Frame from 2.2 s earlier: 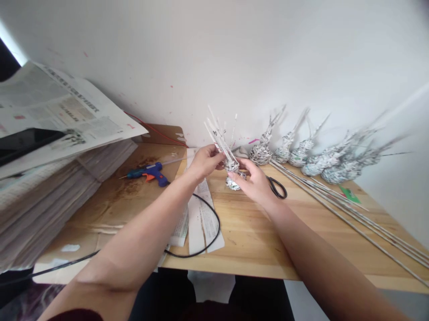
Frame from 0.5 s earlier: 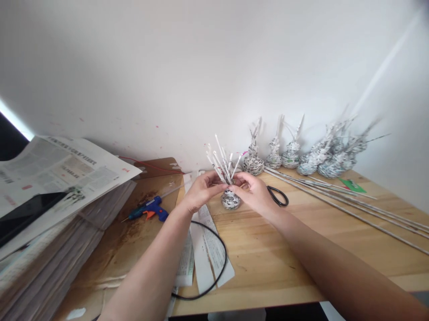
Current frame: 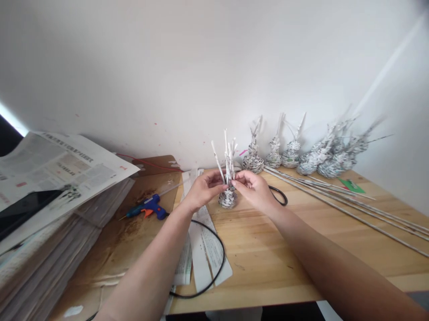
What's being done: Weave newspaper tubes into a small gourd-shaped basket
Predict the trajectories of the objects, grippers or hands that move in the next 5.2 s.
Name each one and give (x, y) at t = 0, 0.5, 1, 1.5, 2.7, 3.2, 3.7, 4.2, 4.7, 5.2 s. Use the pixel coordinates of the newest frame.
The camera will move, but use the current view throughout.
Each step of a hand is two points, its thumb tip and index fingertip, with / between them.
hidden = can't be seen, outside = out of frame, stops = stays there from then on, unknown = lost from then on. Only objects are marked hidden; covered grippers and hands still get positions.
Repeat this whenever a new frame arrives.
left hand: (231, 189)/(229, 173) (230, 187)/(229, 176) (231, 191)/(224, 179) (234, 193)/(229, 185) (232, 191)/(230, 188) (230, 187)/(227, 187) stops
right hand: (230, 182)/(233, 182) (230, 181)/(234, 181) (233, 185)/(228, 184) (237, 179)/(230, 175) (232, 177)/(236, 179) (238, 170)/(237, 188) (232, 178)/(231, 175) (234, 178)/(229, 174) (234, 177)/(233, 165) (244, 169)/(244, 154)

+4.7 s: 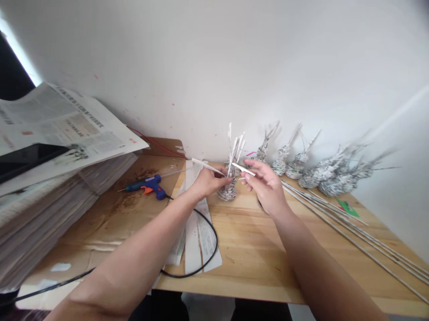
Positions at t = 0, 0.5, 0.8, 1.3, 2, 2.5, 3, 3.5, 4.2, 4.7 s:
small woven newspaper basket with loose spokes: (228, 186) (228, 189) (225, 185) (218, 187) (219, 196) (219, 192) (229, 191) stops
black scissors: (259, 202) (259, 202) (262, 193) (267, 197) (261, 204) (268, 205) (262, 212) stops
left hand: (234, 180)/(230, 179) (234, 181)/(231, 181) (232, 176)/(225, 174) (228, 178)/(226, 177) (233, 190)/(231, 189) (232, 184)/(230, 183) (238, 188)/(231, 182) (236, 183)/(227, 178) (241, 188)/(233, 184) (235, 184)/(233, 181)
right hand: (243, 173)/(243, 162) (255, 167)/(256, 154) (259, 194)/(263, 194) (262, 203)/(267, 201) (248, 209)/(266, 209) (256, 208)/(274, 215) (248, 188)/(246, 186) (236, 176)/(237, 179) (236, 184)/(242, 186) (234, 183)/(239, 183)

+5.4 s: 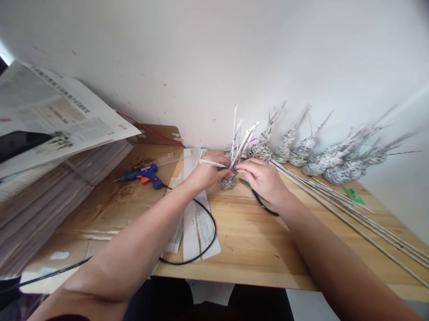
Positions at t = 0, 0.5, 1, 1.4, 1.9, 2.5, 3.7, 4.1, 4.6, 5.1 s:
left hand: (234, 174)/(233, 171) (234, 174)/(232, 173) (236, 176)/(234, 175) (237, 176)/(235, 175) (237, 177)/(234, 171) (238, 180)/(237, 167) (237, 172)/(235, 167) (236, 172)/(232, 164) (233, 167)/(227, 159) (233, 167)/(228, 162)
right hand: (241, 169)/(233, 169) (240, 170)/(235, 171) (241, 171)/(235, 173) (241, 172)/(235, 174) (241, 173)/(235, 177) (241, 176)/(236, 178) (239, 173)/(235, 174) (237, 172)/(237, 174) (235, 168)/(237, 165) (233, 169)/(238, 165)

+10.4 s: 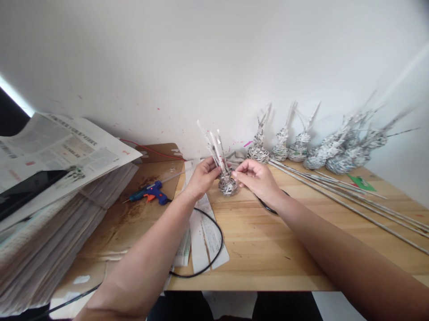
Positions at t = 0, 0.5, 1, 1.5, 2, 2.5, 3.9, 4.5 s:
left hand: (229, 167)/(226, 162) (229, 166)/(225, 162) (229, 166)/(223, 165) (229, 167)/(223, 167) (234, 171)/(228, 170) (241, 189)/(238, 173) (237, 183)/(231, 172) (234, 180)/(234, 176)
right hand: (230, 172)/(237, 174) (235, 174)/(240, 175) (238, 178)/(242, 179) (244, 180)/(244, 180) (241, 180)/(244, 181) (240, 176)/(236, 176) (235, 175)/(237, 175) (234, 176)/(236, 174)

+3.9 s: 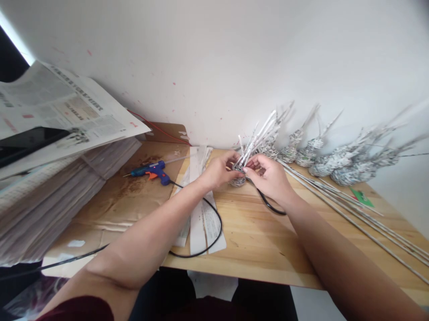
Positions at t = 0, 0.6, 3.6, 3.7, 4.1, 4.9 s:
small woven newspaper basket with loose spokes: (238, 175) (237, 174) (233, 128) (228, 123) (210, 118) (225, 151)
blue hot glue gun: (152, 171) (152, 171) hidden hidden (273, 144) (284, 142)
left hand: (244, 176)/(240, 165) (242, 173)/(242, 169) (227, 125)/(223, 124) (222, 121)/(217, 122) (209, 115)/(203, 119) (229, 145)/(221, 146)

